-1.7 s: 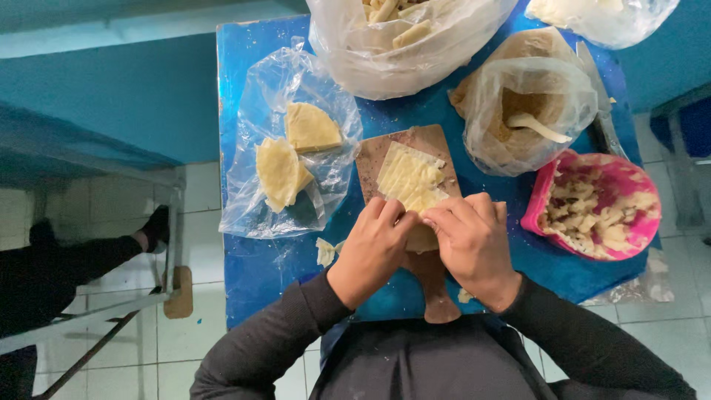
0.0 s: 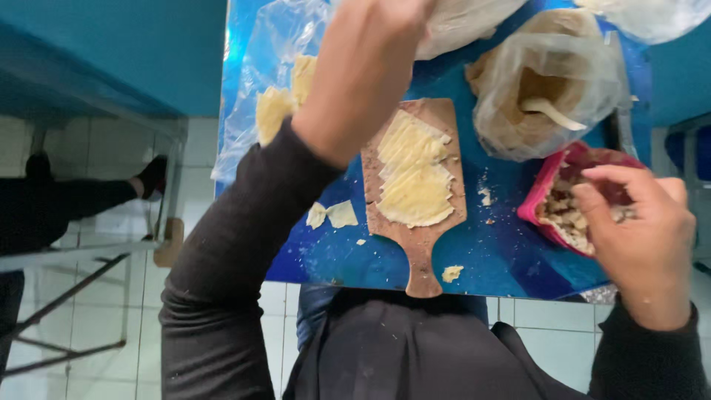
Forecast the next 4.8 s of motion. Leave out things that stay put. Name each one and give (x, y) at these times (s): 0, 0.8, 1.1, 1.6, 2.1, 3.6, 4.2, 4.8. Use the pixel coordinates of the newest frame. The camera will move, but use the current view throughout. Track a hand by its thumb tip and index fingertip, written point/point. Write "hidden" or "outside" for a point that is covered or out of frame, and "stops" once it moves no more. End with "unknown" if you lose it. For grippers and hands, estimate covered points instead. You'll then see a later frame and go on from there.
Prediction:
white plastic spoon: (550, 112) (550, 112) (550, 112) (550, 112) (543, 105) (439, 187) (569, 114) (550, 105)
left hand: (410, 23)/(424, 3) (392, 220)/(387, 212) (394, 205)/(393, 199) (387, 132)/(404, 108) (414, 19)/outside (393, 203)/(385, 194) (413, 198)/(408, 187) (416, 201)/(417, 187)
right hand: (580, 191)/(597, 179) (414, 220)/(413, 210) (427, 199)/(428, 193) (474, 198)/(473, 177) (555, 126)/(555, 106) (470, 200)/(465, 190) (598, 125)/(587, 123) (442, 205)/(448, 197)

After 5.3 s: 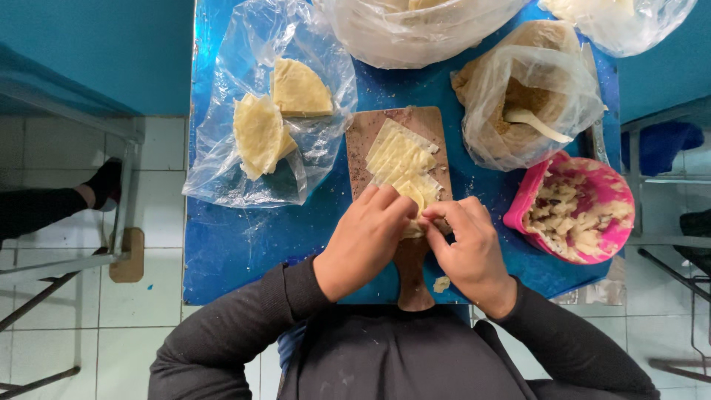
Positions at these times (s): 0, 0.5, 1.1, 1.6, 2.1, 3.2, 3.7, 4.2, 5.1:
thin yellow pastry wrapper: (416, 204) (416, 201) (413, 198) (408, 197) (407, 197) (406, 196) (402, 201) (408, 197) (403, 184)
left hand: (400, 225)/(409, 215) (401, 241)/(406, 221) (393, 218)/(401, 208) (395, 212)/(393, 207) (381, 215)/(397, 206) (385, 225)/(394, 212) (388, 204)/(389, 202) (388, 216)/(396, 204) (382, 204)/(393, 185)
right hand: (425, 225)/(427, 212) (429, 230)/(420, 214) (426, 216)/(421, 208) (421, 211)/(419, 203) (420, 215)/(415, 204) (421, 215)/(411, 203) (415, 212)/(413, 201) (412, 201)/(414, 197) (417, 197)/(407, 184)

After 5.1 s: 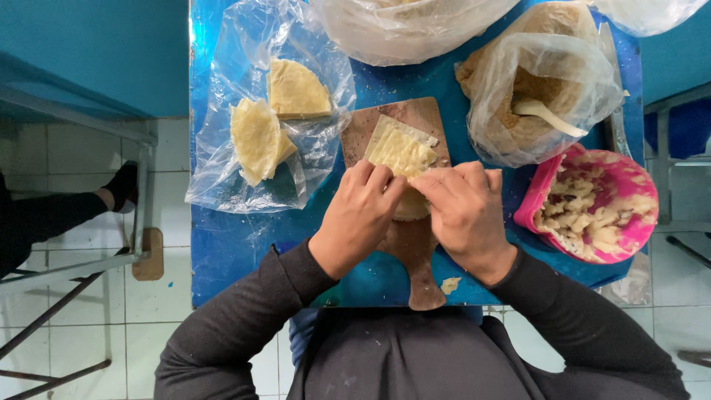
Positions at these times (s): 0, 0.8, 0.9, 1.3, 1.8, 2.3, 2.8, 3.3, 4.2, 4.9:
white plastic spoon: (548, 117) (548, 117) (548, 117) (548, 117) (550, 115) (551, 95) (569, 93) (437, 180) (479, 158) (546, 105)
thin yellow pastry wrapper: (409, 182) (420, 162) (426, 166) (437, 207) (442, 168) hidden hidden hidden hidden hidden
left hand: (388, 202)/(399, 182) (398, 188)/(395, 140) (406, 191)/(397, 134) (432, 221)/(421, 135) (445, 188)/(444, 99) outside (390, 199)/(380, 187) (386, 206)/(375, 196) (401, 200)/(397, 185) (407, 202)/(414, 184)
right hand: (425, 193)/(413, 181) (439, 174)/(432, 160) (443, 175)/(441, 162) (469, 200)/(462, 187) (550, 134)/(563, 105) (575, 79)/(568, 78) (622, 78)/(609, 82) (474, 174)/(465, 168) (541, 146)/(527, 144) (439, 201)/(448, 194)

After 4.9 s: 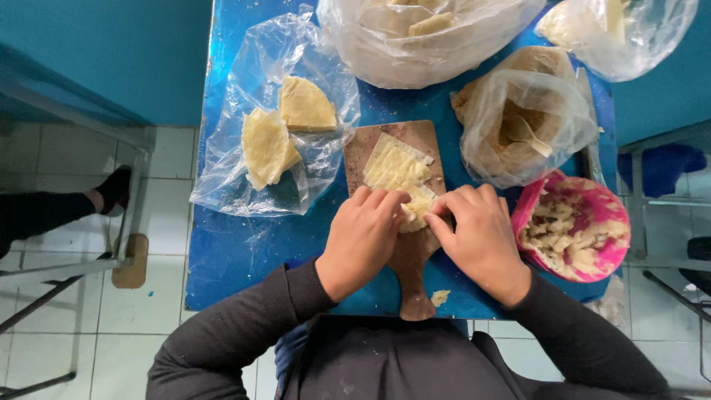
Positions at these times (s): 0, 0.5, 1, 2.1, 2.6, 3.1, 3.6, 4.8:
thin yellow pastry wrapper: (416, 207) (414, 204) (410, 206) (409, 204) (405, 197) (407, 195) (406, 197) (404, 185)
left hand: (399, 216)/(406, 200) (398, 225)/(411, 210) (398, 239)/(406, 215) (391, 218)/(401, 207) (388, 209)/(399, 198) (387, 209)/(397, 196) (391, 210)/(395, 205) (382, 201)/(399, 179)
right hand: (429, 217)/(438, 212) (425, 218)/(428, 207) (421, 219)/(421, 213) (423, 217)/(415, 205) (419, 204)/(414, 197) (416, 194)/(415, 190) (416, 206)/(415, 201) (426, 204)/(409, 186)

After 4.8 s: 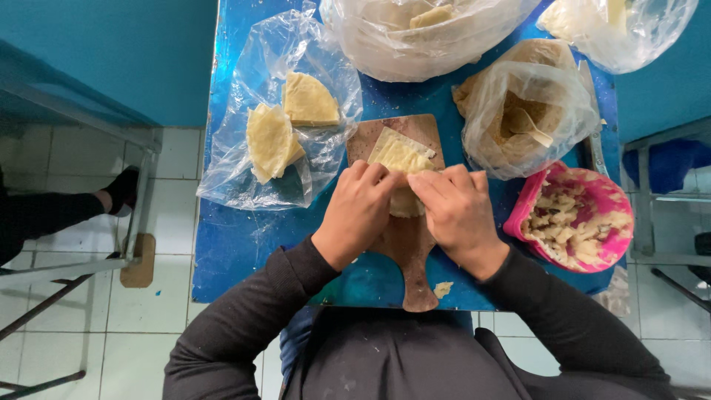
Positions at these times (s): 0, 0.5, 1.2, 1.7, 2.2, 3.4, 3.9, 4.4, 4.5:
thin yellow pastry wrapper: (405, 178) (427, 216) (450, 261) (453, 263) (452, 262) (468, 270) (465, 270) (461, 264) (461, 264)
left hand: (384, 195)/(400, 173) (420, 231)/(403, 171) (450, 272)/(445, 213) (454, 274)/(454, 222) (454, 271)/(456, 225) (464, 277)/(461, 227) (461, 275)/(459, 225) (459, 272)/(456, 221) (457, 270)/(454, 220)
right hand: (427, 197)/(411, 179) (449, 217)/(449, 209) (602, 204)/(567, 181) (594, 213)/(571, 199) (568, 221)/(544, 195) (555, 288)/(498, 281) (548, 286)/(491, 282) (544, 288)/(487, 286) (542, 290)/(488, 294)

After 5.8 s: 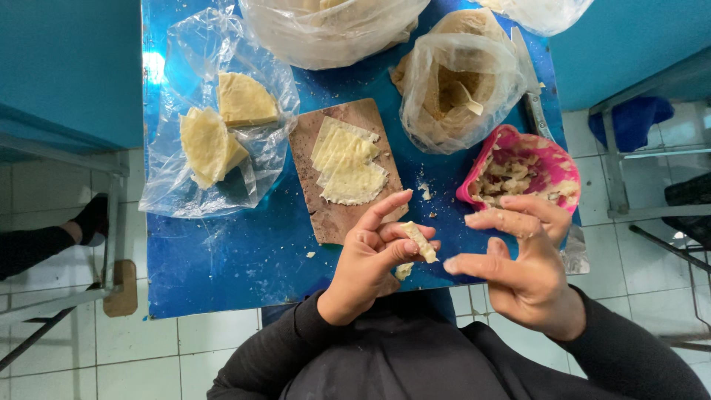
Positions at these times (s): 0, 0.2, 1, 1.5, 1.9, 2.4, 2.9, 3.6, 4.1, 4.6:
white plastic spoon: (469, 100) (469, 100) (469, 100) (472, 95) (473, 91) (466, 121) (372, 176) (454, 100) stops
right hand: (497, 247)/(447, 262) (494, 247)/(442, 258) (484, 234)/(479, 224) (472, 107)/(477, 81) (497, 80)/(484, 80) (519, 110)/(502, 108) (415, 201)/(388, 187) (400, 165)/(401, 144) (377, 176)/(380, 168) (381, 184)/(368, 172)

